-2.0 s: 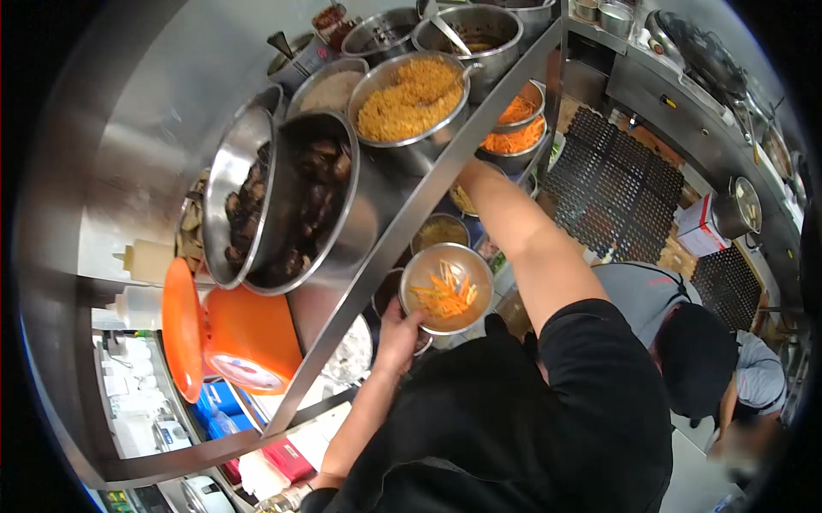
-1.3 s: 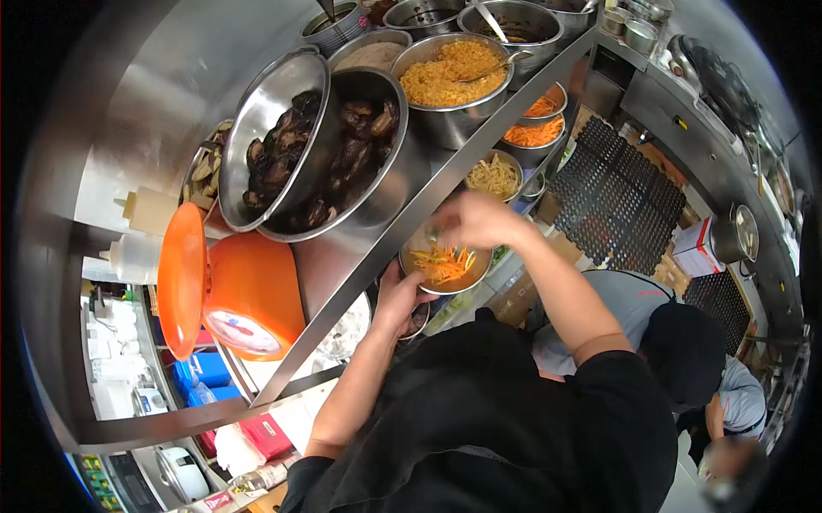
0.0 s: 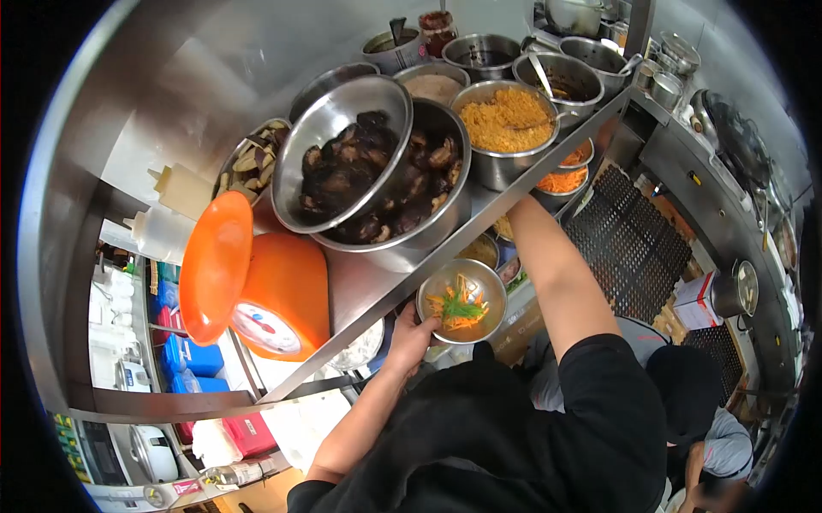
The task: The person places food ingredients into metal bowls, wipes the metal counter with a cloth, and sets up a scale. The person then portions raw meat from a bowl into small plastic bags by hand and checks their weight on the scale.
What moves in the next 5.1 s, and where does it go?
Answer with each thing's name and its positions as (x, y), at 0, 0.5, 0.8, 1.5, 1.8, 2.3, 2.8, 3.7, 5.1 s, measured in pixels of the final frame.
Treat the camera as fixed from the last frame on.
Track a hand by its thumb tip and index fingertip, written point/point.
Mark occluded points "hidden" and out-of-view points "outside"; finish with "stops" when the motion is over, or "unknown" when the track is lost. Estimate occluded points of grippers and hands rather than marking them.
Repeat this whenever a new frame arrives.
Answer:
metal bowl of carrot strips and greens: (461, 301) (460, 300) (454, 309) (402, 365) (403, 365) (411, 396) (444, 465) outside hidden
left hand: (438, 315)/(434, 298) (438, 314)/(433, 299) (429, 323)/(424, 300) (373, 389)/(366, 365) (376, 394)/(369, 369) (382, 405)/(380, 380) (416, 465)/(435, 457) outside unknown
right hand: (483, 159)/(486, 146) (488, 176)/(491, 161) (466, 323)/(454, 310) (343, 105)/(341, 104) (334, 99)/(331, 99) (337, 22)/(346, 17) (434, 510)/(446, 500) outside unknown

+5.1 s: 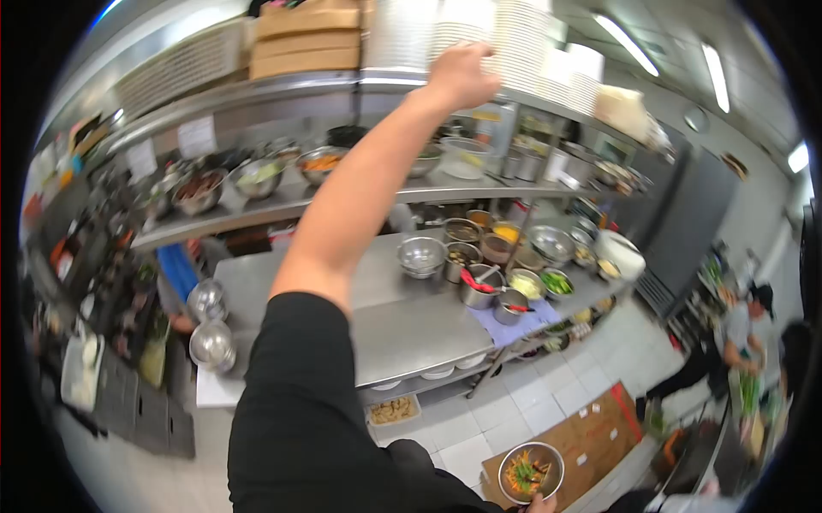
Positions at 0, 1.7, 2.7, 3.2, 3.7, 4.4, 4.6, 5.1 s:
metal bowl of carrot strips and greens: (530, 473) hidden (611, 251) (581, 218) (557, 228) stops

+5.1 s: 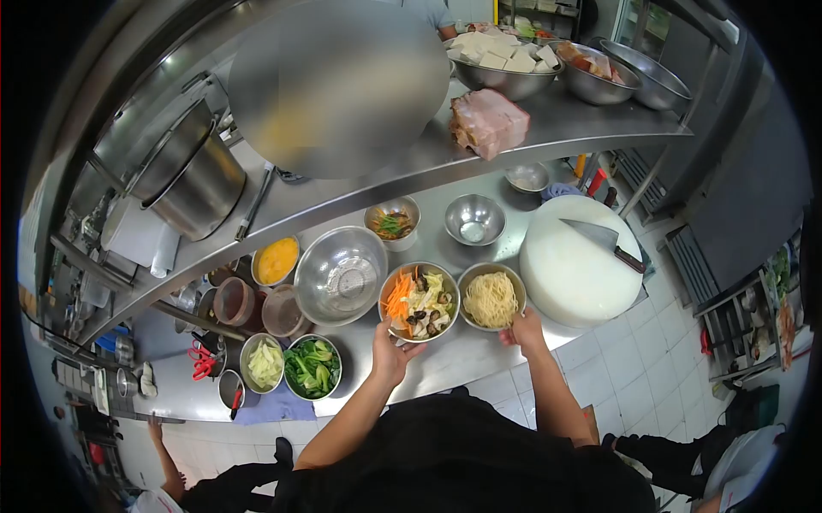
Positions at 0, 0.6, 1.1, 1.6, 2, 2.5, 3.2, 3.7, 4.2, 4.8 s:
metal bowl of mixed vegetables: (419, 301) (433, 280) stops
metal bowl of noodles: (491, 296) (491, 269) stops
small empty metal bowl: (474, 221) (471, 210) (449, 213) outside (171, 512) hidden hidden hidden hidden hidden
left hand: (388, 315)/(400, 312) (394, 392)/(396, 389) (365, 474)/(370, 482) outside outside unknown
right hand: (513, 310)/(512, 308) (493, 211)/(497, 212) (490, 216)/(489, 224) (233, 435)/(237, 436) (199, 413)/(203, 417) (256, 475)/(261, 472) (314, 450)/(318, 446) (390, 444)/(394, 443) (435, 432)/(437, 431) outside

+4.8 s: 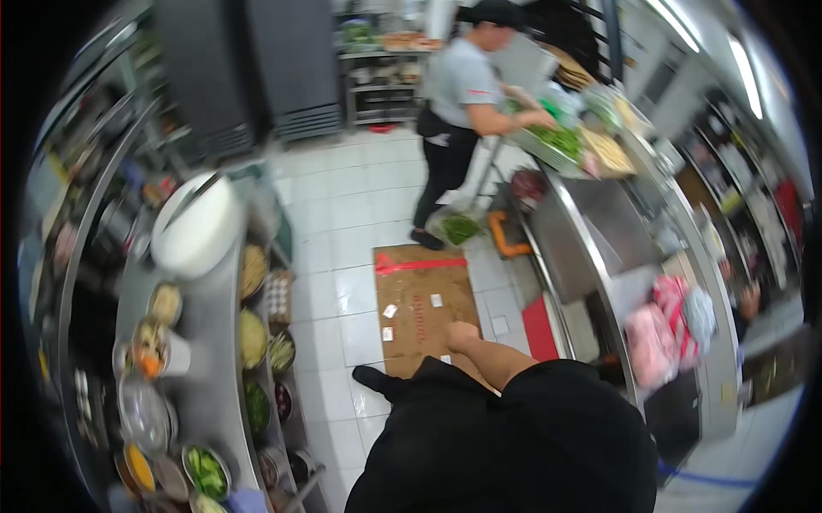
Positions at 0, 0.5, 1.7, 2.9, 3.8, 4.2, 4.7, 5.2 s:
plastic bag of raw meat: (590, 163) (590, 163) (596, 158) hidden outside outside outside outside
left hand: (324, 481)/(321, 481) (419, 386)/(412, 378) (602, 160)/(600, 155) (652, 253)/(653, 253) outside outside unknown
right hand: (452, 340)/(452, 331) (576, 340)/(576, 337) (637, 277)/(637, 281) (555, 384)/(554, 389) outside outside outside outside

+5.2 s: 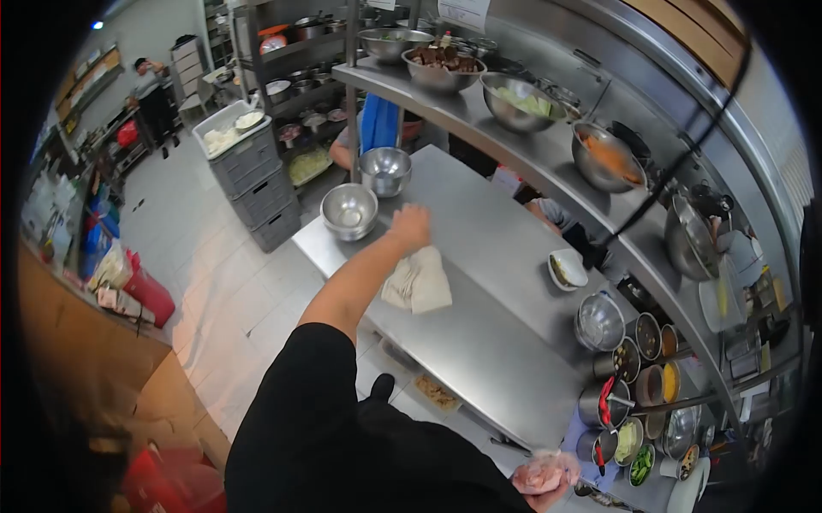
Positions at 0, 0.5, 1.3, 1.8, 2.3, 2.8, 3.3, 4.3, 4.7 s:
plastic bag of raw meat: (545, 473) (534, 476) (550, 410) (512, 369) (514, 382) (512, 388) stops
metal mixing bowl: (384, 169) (385, 166) (505, 375) (509, 393) stops
left hand: (424, 229)/(425, 210) (397, 170)/(394, 168) (479, 385)/(484, 387) (484, 389)/(497, 374) (516, 385)/(517, 350) (510, 379)/(517, 351) (507, 384)/(517, 358) (442, 292)/(428, 271) (429, 294)/(411, 278)
right hand: (568, 472)/(557, 457) (548, 483)/(557, 476) (566, 403)/(568, 398) (508, 374)/(535, 370) (518, 380)/(525, 377) (518, 393)/(523, 392) (521, 391)/(539, 383) (566, 450)/(576, 455) (566, 462)/(573, 460)

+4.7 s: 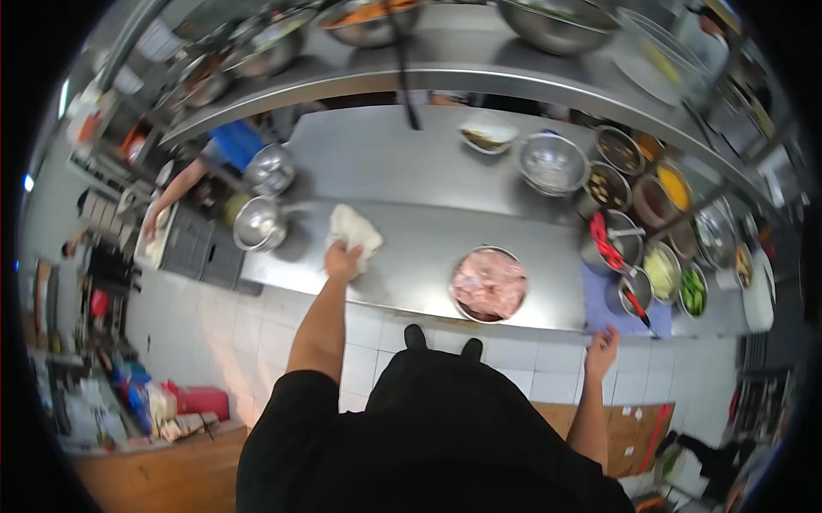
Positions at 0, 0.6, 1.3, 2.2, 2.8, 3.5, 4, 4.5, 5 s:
white cloth: (353, 237) (359, 263) (330, 251) hidden hidden hidden hidden hidden hidden
left hand: (359, 244)/(338, 240) (348, 268)/(354, 264) (236, 311)/(240, 295) (211, 386)/(215, 388) (139, 352)/(141, 357) (141, 362)/(145, 365) (104, 339)/(106, 342) (120, 350)/(123, 349) (101, 343)/(103, 345)
right hand: (599, 330)/(607, 323) (386, 323)/(392, 297) (314, 270)/(320, 245) (194, 280)/(199, 275) (174, 288)/(179, 285) (127, 291)/(129, 289) (132, 292)/(135, 292) (107, 294)/(109, 294) (109, 301)/(109, 301)

